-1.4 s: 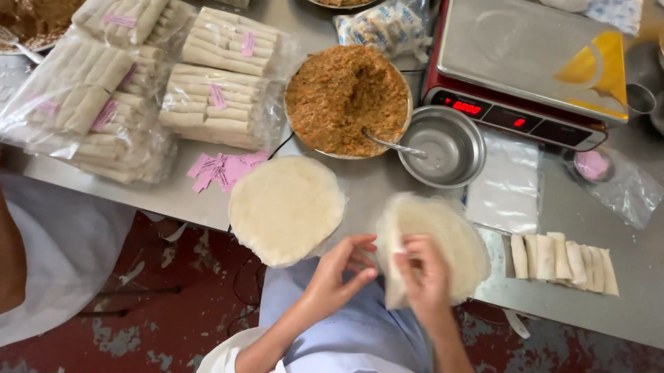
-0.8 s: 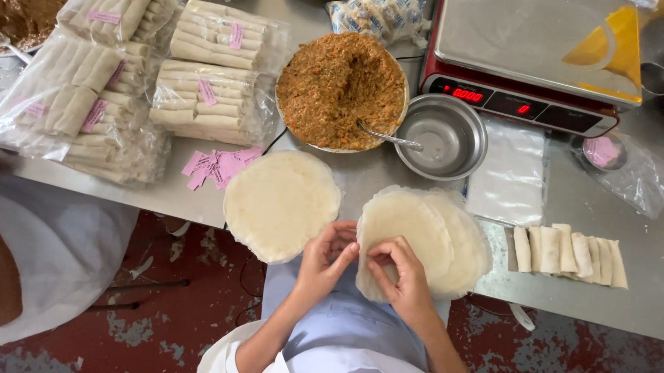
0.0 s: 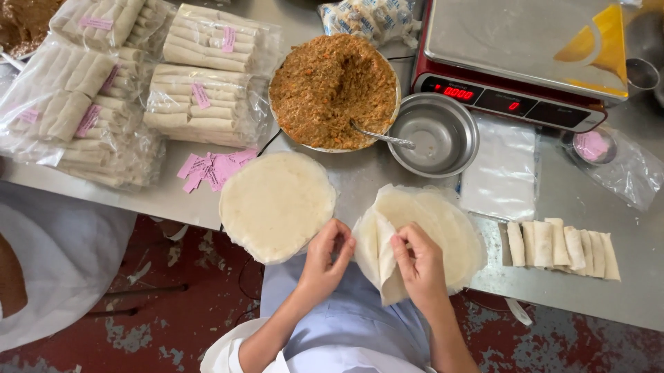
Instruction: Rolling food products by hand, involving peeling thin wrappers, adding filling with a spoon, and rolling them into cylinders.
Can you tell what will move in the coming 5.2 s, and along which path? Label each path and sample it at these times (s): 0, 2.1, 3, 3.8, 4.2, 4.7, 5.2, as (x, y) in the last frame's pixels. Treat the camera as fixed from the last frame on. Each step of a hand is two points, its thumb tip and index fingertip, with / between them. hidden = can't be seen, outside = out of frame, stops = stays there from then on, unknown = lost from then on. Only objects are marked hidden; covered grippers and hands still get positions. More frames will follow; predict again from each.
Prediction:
thin round wrapper: (371, 247) (315, 210) (280, 206) stops
thin round wrapper with dark speck: hidden (515, 229) (407, 239) (407, 238) (411, 239) (405, 239) (405, 239)
left hand: (351, 237)/(347, 245) (268, 196)/(268, 191) (369, 254)/(367, 229) (358, 250)/(354, 232) (362, 254)/(362, 239) (371, 259)/(367, 248) (376, 266)/(367, 249)
right hand: (393, 237)/(396, 255) (407, 257)/(410, 246) (378, 278)/(388, 244) (371, 267)/(374, 265) (372, 259)/(376, 259) (376, 261)/(383, 249) (380, 257)/(389, 250)

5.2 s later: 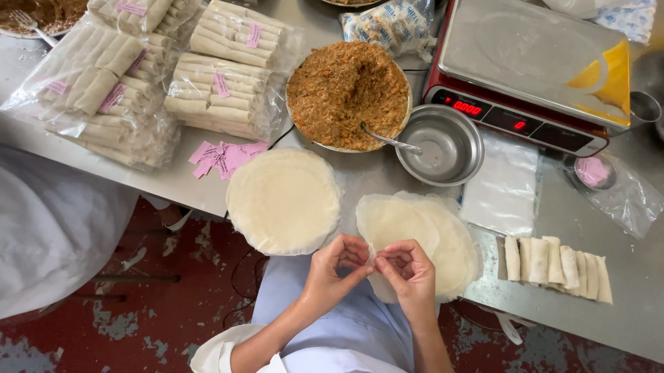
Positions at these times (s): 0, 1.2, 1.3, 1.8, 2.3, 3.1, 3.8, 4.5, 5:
thin round wrapper with dark speck: (403, 243) (395, 246) (396, 250) (401, 257) (408, 263) (400, 259) (404, 257) (406, 258) (410, 255)
thin round wrapper: hidden (378, 238) (379, 241) (381, 245) (392, 252) (389, 245) (390, 237) (397, 246) (377, 239)
left hand: (373, 267)/(365, 251) (372, 256)/(374, 232) (372, 255)/(376, 236) (390, 256)/(384, 229) (384, 246)/(391, 247) (389, 236)/(379, 240) (372, 245)/(389, 234) (384, 242)/(391, 233) (353, 212)/(356, 220)
right hand: (377, 260)/(386, 254) (379, 256)/(391, 232) (378, 254)/(389, 242) (396, 252)/(397, 260) (403, 250)/(422, 240) (404, 243)/(417, 241) (410, 246)/(413, 243) (416, 245)/(414, 242) (457, 245)/(454, 252)

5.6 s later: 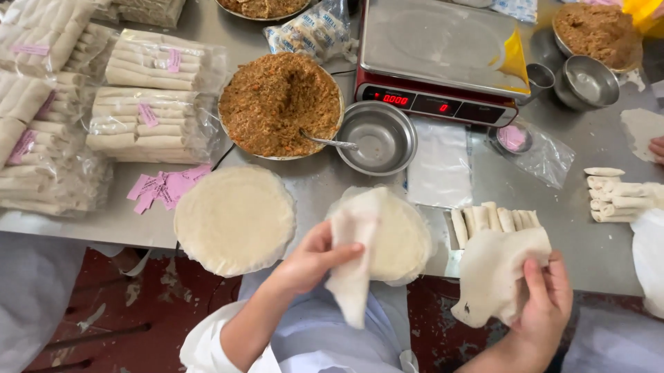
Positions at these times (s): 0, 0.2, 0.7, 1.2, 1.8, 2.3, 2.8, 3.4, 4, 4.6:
thin round wrapper with dark speck: (500, 274) (495, 286) (467, 296) (436, 286) (394, 296) (353, 234) (338, 232) (362, 199) (336, 224) (338, 225)
thin round wrapper: (354, 254) (383, 241) (382, 236) (305, 238) (240, 220) (229, 221) stops
small stack of round wrappers: (389, 236) (389, 236) (407, 243) (325, 234) (214, 220) hidden hidden hidden hidden hidden
left hand: (365, 247)/(371, 232) (371, 227)/(367, 197) (360, 211)/(363, 205) (283, 211)/(285, 205) (252, 214)/(239, 193) (322, 213)/(331, 193) (337, 217)/(339, 203) (329, 212)/(332, 215) (312, 247)/(324, 247) (327, 261)/(333, 246)
right hand: (531, 265)/(533, 257) (517, 284)/(523, 264) (478, 292)/(482, 275) (474, 293)/(475, 272) (398, 282)/(390, 277) (377, 214)/(378, 192) (346, 243)/(344, 215) (387, 216)/(383, 212) (385, 234)/(379, 220) (388, 225)/(384, 211)

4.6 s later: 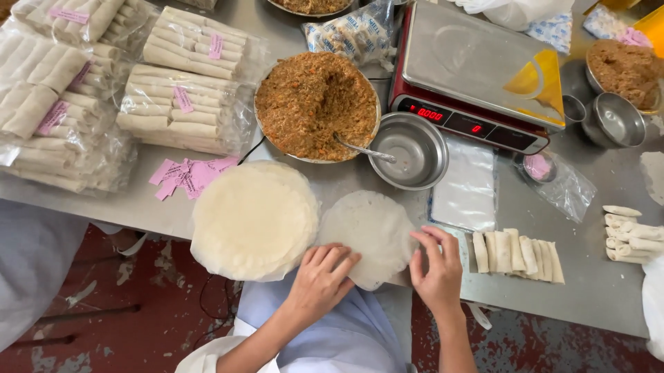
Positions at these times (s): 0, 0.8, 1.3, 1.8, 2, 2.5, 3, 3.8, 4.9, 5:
metal fork: (365, 150) (365, 150) (365, 150) (365, 150) (365, 150) (365, 150) (364, 75) (365, 111) (404, 246) (409, 245)
left hand: (351, 272)/(360, 259) (348, 249)/(354, 230) (338, 242)/(347, 220) (339, 241)/(345, 222) (340, 242)/(345, 223) (340, 243)/(345, 224) (340, 242)/(343, 224) (352, 285)/(353, 260) (349, 271)/(353, 272) (349, 271)/(352, 272)
right hand: (417, 244)/(415, 229) (381, 196)/(378, 182) (374, 229)/(382, 195) (393, 192)/(400, 167) (397, 187)/(401, 170) (391, 167)/(392, 144) (394, 78)/(385, 94) (372, 111)/(376, 114) (433, 249)/(426, 244) (435, 249)/(429, 244)

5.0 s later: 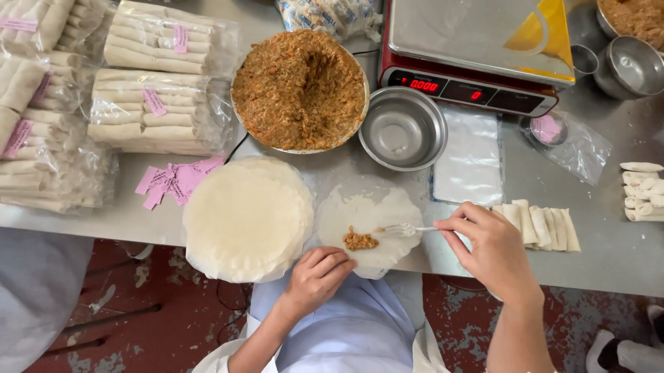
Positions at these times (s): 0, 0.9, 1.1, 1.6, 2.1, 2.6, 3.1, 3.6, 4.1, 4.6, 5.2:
metal fork: (411, 229) (356, 140) stops
thin round wrapper with dark speck: (368, 225) (370, 214) (367, 219) (368, 228) (364, 226) (367, 227) (374, 220) (370, 224) (374, 222) (372, 214) (372, 201)
left hand: (349, 263)/(353, 263) (352, 212)/(352, 205) (363, 230)/(359, 223) (362, 234)/(358, 229) (353, 253)/(345, 221) (323, 226)/(326, 228) (368, 233)/(364, 233) (366, 235)/(365, 231) (364, 217)/(359, 216) (357, 216)/(359, 211) (357, 203)/(358, 197)
right hand: (438, 232)/(432, 227) (377, 188)/(371, 180) (370, 238)/(368, 228) (371, 236)/(372, 230) (361, 262)/(387, 219) (409, 237)/(400, 227) (379, 233)/(389, 213) (375, 236)/(369, 231) (372, 229)/(375, 221) (377, 218)/(374, 212) (384, 202)/(381, 199)

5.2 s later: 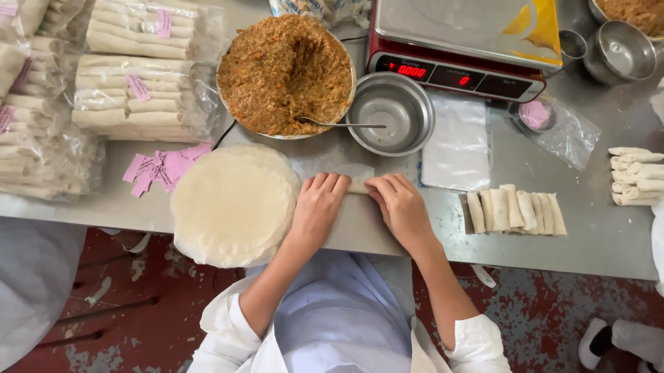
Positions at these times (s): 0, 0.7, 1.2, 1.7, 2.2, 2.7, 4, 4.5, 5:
thin round wrapper with dark speck: (358, 188) (362, 189) (370, 200) (474, 240) (528, 199) hidden hidden hidden hidden
thin round wrapper: (234, 205) (234, 205) (234, 205) (234, 205) (234, 205) (242, 207) (350, 204) (344, 200) (349, 206)
left hand: (344, 190)/(345, 185) (349, 193)/(352, 184) (361, 212)/(362, 197) (387, 259)/(394, 240) (259, 218)/(260, 198) (217, 181)/(196, 168) (342, 237)/(353, 230) (368, 257)/(359, 241) (366, 255)/(358, 244)
right hand: (370, 188)/(366, 185) (366, 190)/(371, 187) (368, 209)/(369, 202) (492, 244)/(496, 232) (546, 220)/(546, 208) (456, 221)/(457, 219) (377, 225)/(373, 212) (381, 191)/(389, 183) (399, 185)/(397, 171)

